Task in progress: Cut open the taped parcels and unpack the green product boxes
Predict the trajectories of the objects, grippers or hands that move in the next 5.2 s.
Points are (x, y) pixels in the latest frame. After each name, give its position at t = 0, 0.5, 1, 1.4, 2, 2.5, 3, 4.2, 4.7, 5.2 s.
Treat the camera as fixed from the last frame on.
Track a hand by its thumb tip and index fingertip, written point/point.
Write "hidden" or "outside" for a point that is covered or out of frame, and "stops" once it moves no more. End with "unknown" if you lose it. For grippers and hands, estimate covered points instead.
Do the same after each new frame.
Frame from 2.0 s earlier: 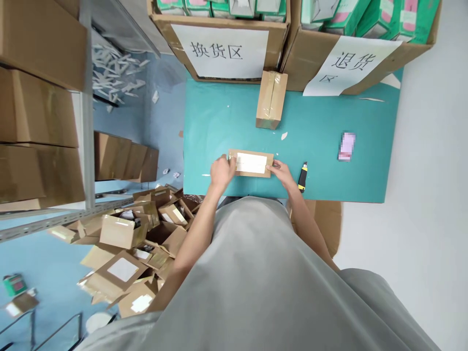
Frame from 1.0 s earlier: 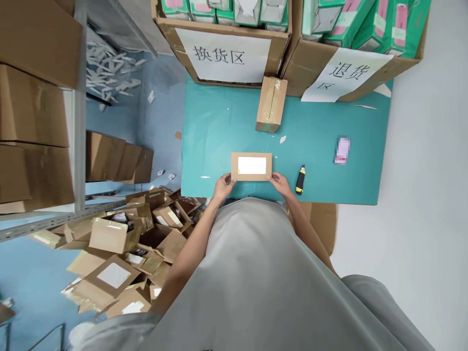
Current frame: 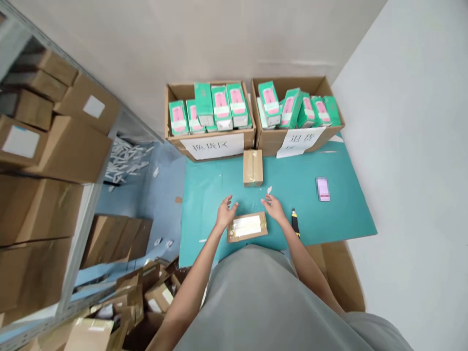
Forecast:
small cardboard parcel with white labels: (247, 226) (247, 226) (247, 226) (247, 226) (248, 228) (246, 227) (245, 227) (248, 225) (238, 228) (256, 219)
taller taped cardboard parcel: (253, 168) (253, 168) (259, 159) stops
black and yellow utility knife: (295, 223) (295, 223) (295, 223) (295, 217) (274, 212) (237, 231) (234, 232) (301, 217) (287, 214) (271, 212)
left hand: (237, 202)/(233, 194) (247, 184)/(246, 180) (251, 173)/(247, 161) (233, 217)/(226, 210) (241, 238)/(238, 220) (240, 237)/(238, 219) (240, 237)/(239, 218) (239, 233)/(235, 217) (224, 234)/(219, 219) unknown

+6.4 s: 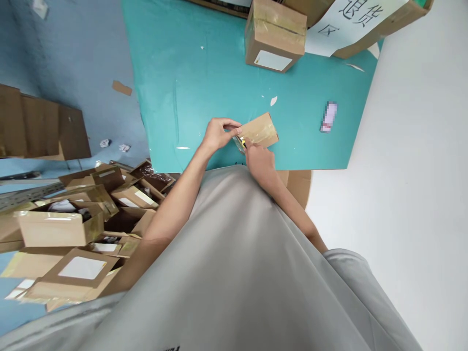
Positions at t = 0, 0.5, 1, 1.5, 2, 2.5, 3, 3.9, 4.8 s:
small cardboard parcel with white labels: (257, 133) (259, 136) (260, 136) (261, 137) (263, 139) (263, 139) (263, 139) (264, 140) (254, 143)
black and yellow utility knife: (243, 143) (251, 154) (255, 159) (283, 143) (280, 149) (278, 145) (278, 152) (276, 152) (285, 152)
left hand: (244, 131)/(242, 128) (241, 134)/(243, 130) (244, 134)/(243, 132) (248, 126)/(248, 124) (273, 144)/(274, 146) (274, 145)/(276, 146) (273, 145)/(274, 148) (274, 146)/(274, 147) (255, 149)/(258, 145)
right hand: (249, 149)/(248, 139) (255, 158)/(251, 151) (261, 169)/(256, 164) (282, 145)/(279, 145) (281, 153)/(279, 145) (279, 153)/(280, 144) (279, 157)/(279, 148) (279, 156)/(276, 151) (284, 154)/(283, 150)

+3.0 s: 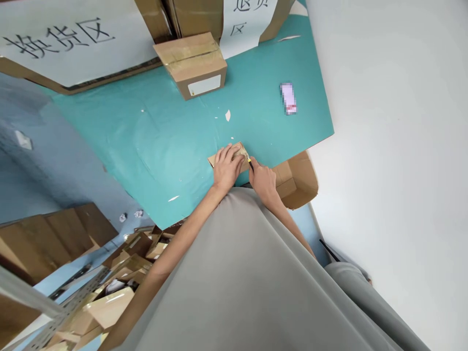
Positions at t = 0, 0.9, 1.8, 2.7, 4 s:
small cardboard parcel with white labels: (231, 158) (233, 159) (225, 165) (231, 165) (229, 163)
black and yellow utility knife: (250, 163) (250, 162) (259, 157) hidden hidden
left hand: (243, 159)/(246, 160) (244, 159)/(246, 158) (229, 170)/(231, 164) (216, 178)/(210, 168) (216, 176)/(211, 166)

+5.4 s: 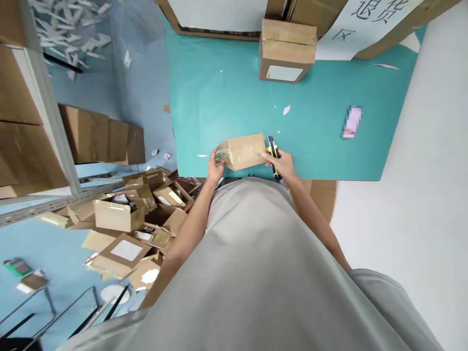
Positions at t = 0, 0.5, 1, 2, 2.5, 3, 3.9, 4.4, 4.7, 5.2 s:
small cardboard parcel with white labels: (244, 152) (264, 148) stops
black and yellow utility knife: (274, 156) (290, 148) (266, 162) (251, 159) (249, 162) (261, 160) (283, 156) (281, 153) (283, 161) (282, 165)
left hand: (227, 158)/(219, 146) (243, 144)/(247, 137) (251, 140)/(251, 137) (250, 141)/(252, 139) (249, 141)/(251, 140) (247, 139)/(249, 138) (273, 153)/(275, 149) (274, 153)/(278, 149) (275, 154)/(281, 154) (274, 151)/(278, 150)
right hand: (263, 151)/(266, 153) (279, 149)/(282, 151) (264, 163)/(264, 155) (250, 162)/(254, 153) (254, 171)/(254, 165) unknown

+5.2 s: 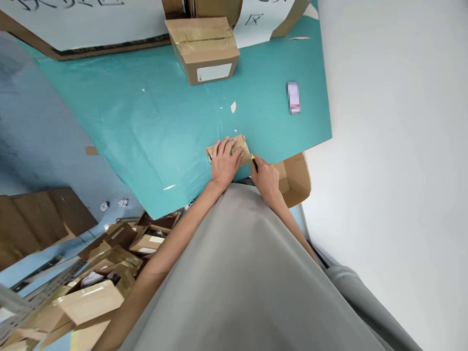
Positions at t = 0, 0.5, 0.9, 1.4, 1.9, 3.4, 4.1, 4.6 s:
small cardboard parcel with white labels: (231, 151) (230, 152) (232, 153) (234, 152) (234, 154) (215, 152) (227, 147) (225, 146)
black and yellow utility knife: (254, 162) (249, 149) (253, 159) (256, 164) (251, 151) (269, 147) stops
left hand: (242, 153)/(245, 150) (244, 153)/(245, 148) (243, 153)/(244, 150) (242, 155)/(242, 150) (241, 157)/(240, 152) (196, 170)/(198, 168) (226, 170)/(223, 165) (224, 170)/(219, 156)
right hand: (255, 163)/(254, 156) (251, 155)/(249, 153) (254, 162)/(252, 162) (256, 165)/(253, 163) (255, 158)/(250, 160) (237, 141)/(232, 147) (243, 133)/(240, 120) (242, 135)/(241, 123)

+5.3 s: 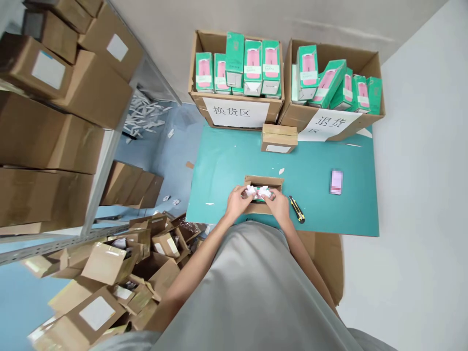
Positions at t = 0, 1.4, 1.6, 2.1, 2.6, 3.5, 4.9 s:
green and pink product box: (258, 195) (266, 195) (261, 195) (262, 196) (265, 196) (266, 187) (223, 225)
crumpled white paper scraps: (257, 192) (234, 179) stops
left hand: (252, 194)/(251, 189) (249, 200)/(252, 198) (241, 198)/(243, 196) (246, 195)/(250, 190) (241, 199)/(248, 188) (251, 203)/(242, 186) (229, 219)/(229, 204)
right hand: (263, 195)/(264, 193) (273, 201)/(272, 193) (275, 200)/(272, 190) (274, 198)/(267, 188) (277, 201)/(270, 187) (276, 174)/(278, 165) (248, 189)/(259, 180)

